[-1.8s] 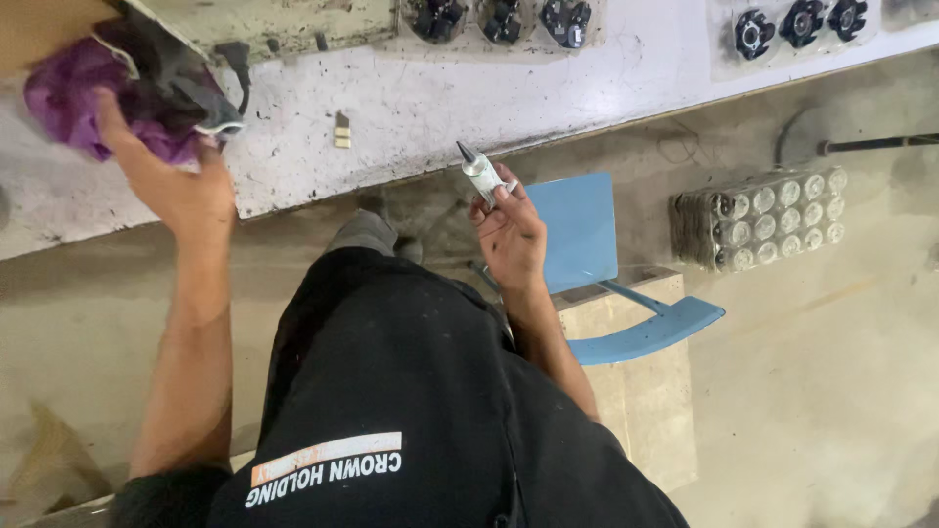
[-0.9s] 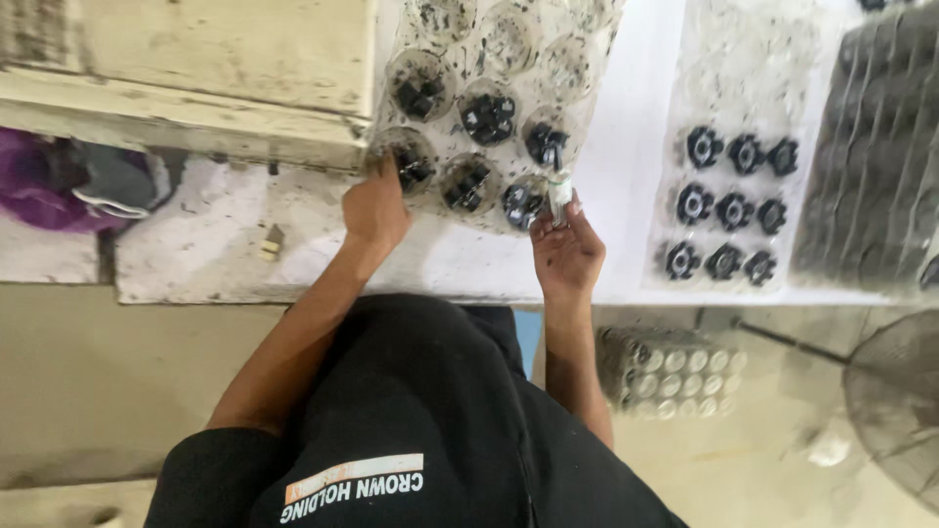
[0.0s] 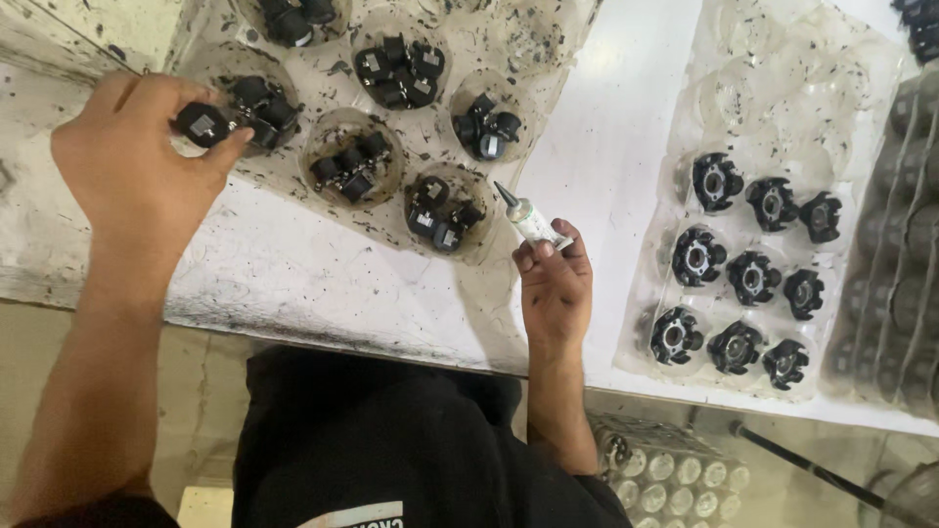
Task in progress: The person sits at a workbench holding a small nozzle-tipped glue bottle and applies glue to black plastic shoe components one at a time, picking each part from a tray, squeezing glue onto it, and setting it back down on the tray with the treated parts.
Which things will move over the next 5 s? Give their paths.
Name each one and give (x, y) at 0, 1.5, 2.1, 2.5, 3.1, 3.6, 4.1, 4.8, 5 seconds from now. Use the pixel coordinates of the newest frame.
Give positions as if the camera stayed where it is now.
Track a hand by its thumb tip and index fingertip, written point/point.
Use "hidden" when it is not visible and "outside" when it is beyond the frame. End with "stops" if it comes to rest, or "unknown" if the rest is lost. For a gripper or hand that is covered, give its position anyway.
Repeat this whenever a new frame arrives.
white glue tube with nozzle: (533, 224) (540, 188) (538, 198) (535, 198) (548, 199) (540, 203) (570, 166) (568, 173) (569, 176)
black plastic part with metal tab: (202, 125) (424, 173) (416, 168) (429, 182) (442, 216) (420, 230) (210, 126) (235, 101) (219, 98)
left hand: (241, 133)/(202, 109) (450, 150)/(450, 93) (447, 153)/(444, 94) (452, 161)/(453, 103) (449, 182)/(468, 148) (434, 188)/(460, 158) (243, 98)/(226, 60) (196, 50)/(198, 46) (220, 77)/(204, 47)
right hand: (546, 246)/(558, 223) (541, 213)/(580, 202) (538, 217)/(575, 219) (536, 220)/(573, 212) (549, 218)/(591, 217) (542, 224)/(582, 220) (574, 185)/(610, 175) (577, 191)/(609, 182) (578, 194)/(608, 183)

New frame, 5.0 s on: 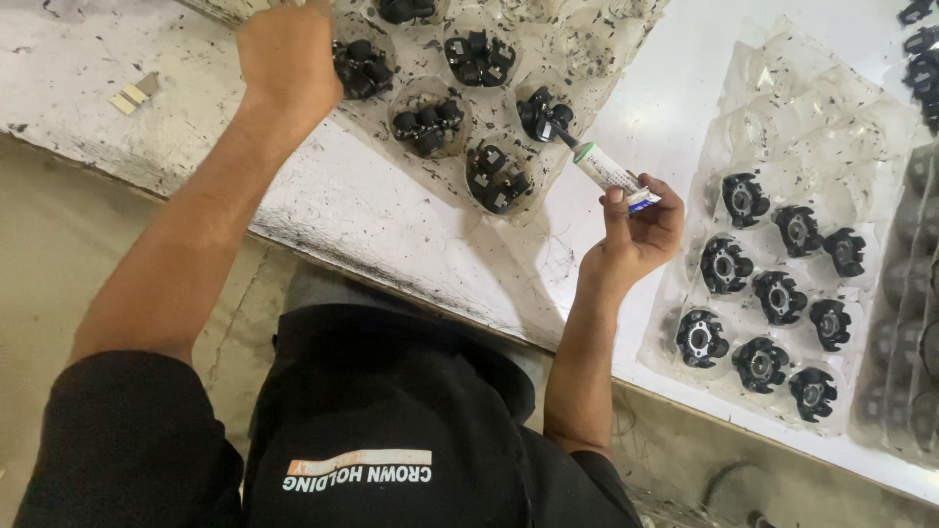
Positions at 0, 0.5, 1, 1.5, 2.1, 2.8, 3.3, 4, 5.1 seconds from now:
white glue tube with nozzle: (609, 173) (606, 174) (602, 178) (568, 202) (558, 208) (558, 207) (564, 207) (587, 198) (604, 172)
black plastic part with metal tab: hidden (359, 56) (382, 98) (458, 129) (460, 135) (468, 138) (486, 166) (445, 129) (233, 43)
left hand: (319, 68)/(314, 40) (364, 91)/(335, 15) (404, 116)/(391, 71) (473, 151)/(475, 102) (478, 168)/(485, 107) (476, 170)/(480, 112) (478, 179)/(496, 149) (462, 146)/(454, 108) (231, 59)/(229, 35)
right hand: (616, 190)/(644, 182) (613, 189)/(642, 184) (602, 201)/(637, 189) (564, 224)/(605, 224) (556, 220)/(592, 236) (553, 221)/(595, 237) (559, 223)/(602, 240) (584, 222)/(630, 230) (607, 190)/(644, 188)

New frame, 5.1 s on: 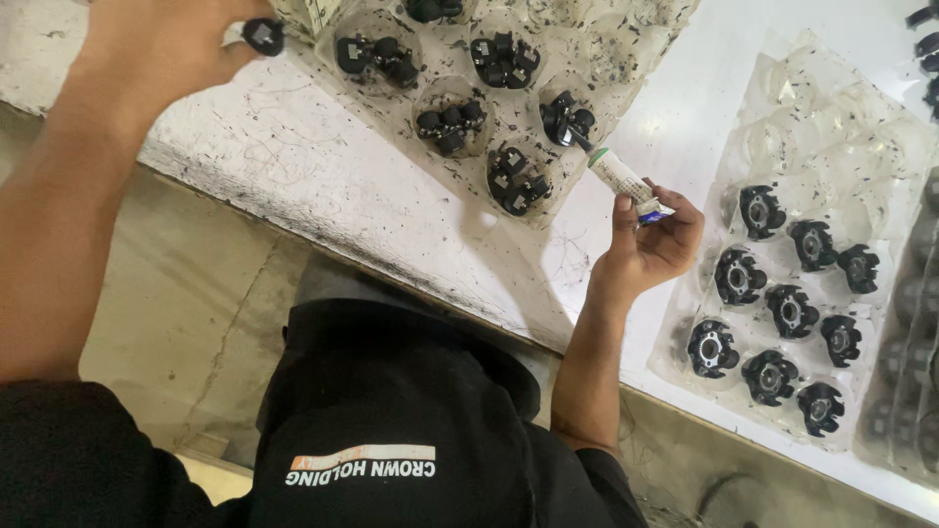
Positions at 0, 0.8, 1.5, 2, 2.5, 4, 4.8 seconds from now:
white glue tube with nozzle: (622, 179) (615, 181) (615, 178) (614, 179) (614, 181) (609, 212) (598, 214)
black plastic part with metal tab: (352, 54) (352, 53) hidden hidden (182, 27) (173, 17) (173, 17)
black plastic part with metal tab: (263, 35) (231, 47) stops
left hand: (256, 51)/(255, 27) (350, 80)/(330, 42) (361, 66)/(346, 33) unknown
right hand: (625, 197)/(663, 197) (617, 196)/(653, 195) (616, 193)/(653, 190) (614, 194)/(652, 191) (615, 194)/(650, 192) (609, 233)/(651, 246) (592, 232)/(633, 258)

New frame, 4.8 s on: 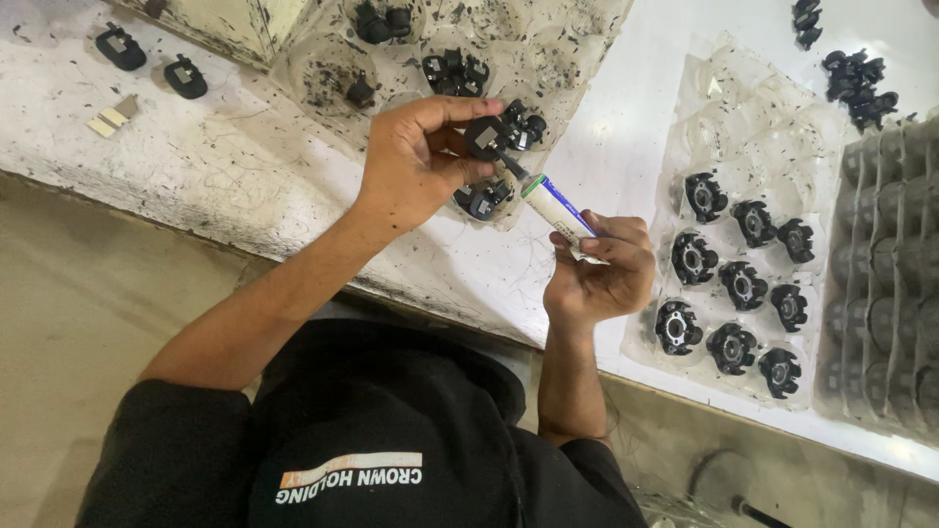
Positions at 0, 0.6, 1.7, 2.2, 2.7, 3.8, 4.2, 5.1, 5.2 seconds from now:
white glue tube with nozzle: (559, 211) (575, 197) (585, 192) (568, 179) (562, 184) (581, 186) (566, 217) (553, 225) (552, 225)
black plastic part with metal tab: (486, 138) (493, 153) (401, 131) hidden hidden (74, 66) stops
black plastic part with metal tab: (359, 92) (359, 92) (359, 92) (359, 92) (359, 92) (406, 78) (481, 147) stops
left hand: (490, 167)/(499, 110) (491, 176)/(496, 136) (408, 149)/(394, 108) unknown
right hand: (556, 228)/(595, 248) (570, 216)/(612, 230) (588, 211)/(627, 217) (571, 193)/(606, 194) (564, 196)/(601, 196) (579, 206)/(618, 198) (563, 235)/(611, 247) (553, 239)/(589, 261) (553, 239)/(586, 262)

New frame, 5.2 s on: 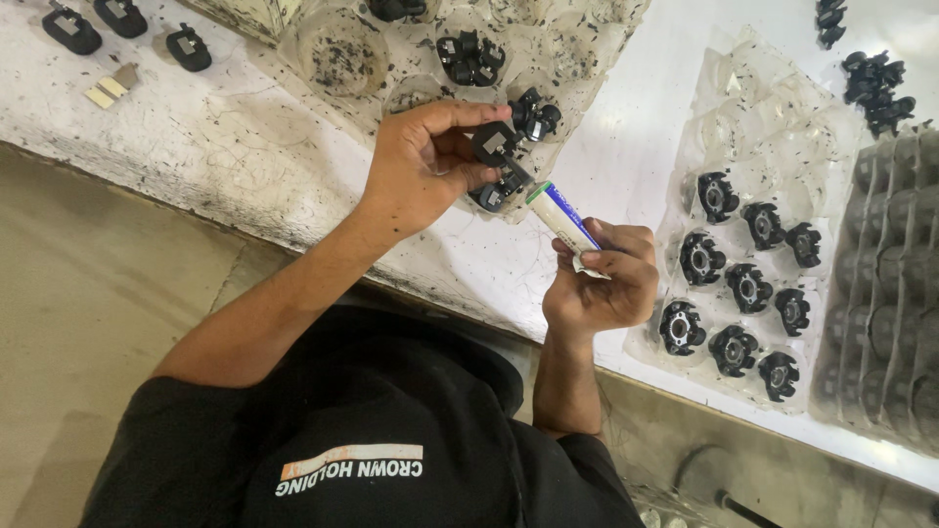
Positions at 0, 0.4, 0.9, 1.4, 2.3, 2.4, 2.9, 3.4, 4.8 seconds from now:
white glue tube with nozzle: (563, 220) (564, 223) (581, 226) (574, 228) (599, 231) (593, 230) (578, 231) (574, 240) (566, 267)
black plastic part with metal tab: (494, 142) (491, 140) (512, 175) (502, 176) (160, 90) (166, 90) (159, 119) hidden (127, 82)
left hand: (494, 172)/(504, 115) (492, 171)/(501, 114) (505, 194)/(515, 156) (489, 186)/(509, 160) (184, 112)/(146, 77) (184, 112)/(146, 80) (168, 140)/(131, 116) (53, 103)/(9, 87) unknown
right hand: (563, 234)/(597, 260) (562, 235)/(596, 261) (581, 236)/(622, 269) (570, 237)/(611, 267) (597, 243)/(640, 255) (592, 244)/(633, 253) (580, 244)/(619, 251) (575, 250)/(615, 256) (564, 279)/(602, 287)

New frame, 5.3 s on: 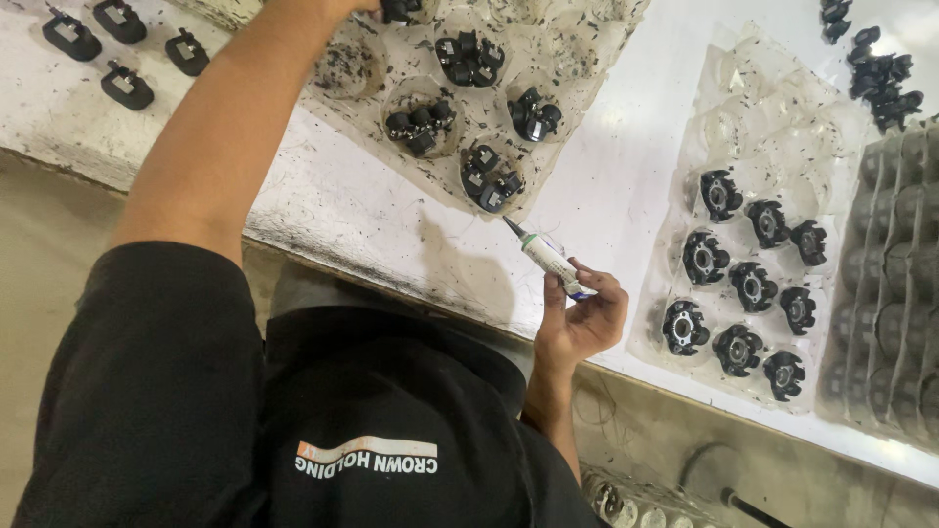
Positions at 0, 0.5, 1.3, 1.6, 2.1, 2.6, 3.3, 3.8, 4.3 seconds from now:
white glue tube with nozzle: (555, 265) (578, 259) (573, 186) (567, 194) (563, 196) (560, 200) (570, 211) (569, 213) (595, 201)
black plastic part with metal tab: hidden hidden (488, 111) (497, 115) (497, 124) (494, 126) (507, 164) (501, 163) (305, 118)
right hand: (551, 276)/(585, 282) (580, 270)/(612, 271) (568, 203)/(608, 219) (563, 209)/(599, 232) (562, 210)/(594, 231) (559, 214)/(591, 238) (567, 223)/(601, 248) (565, 226)/(602, 248) (594, 215)/(635, 225)

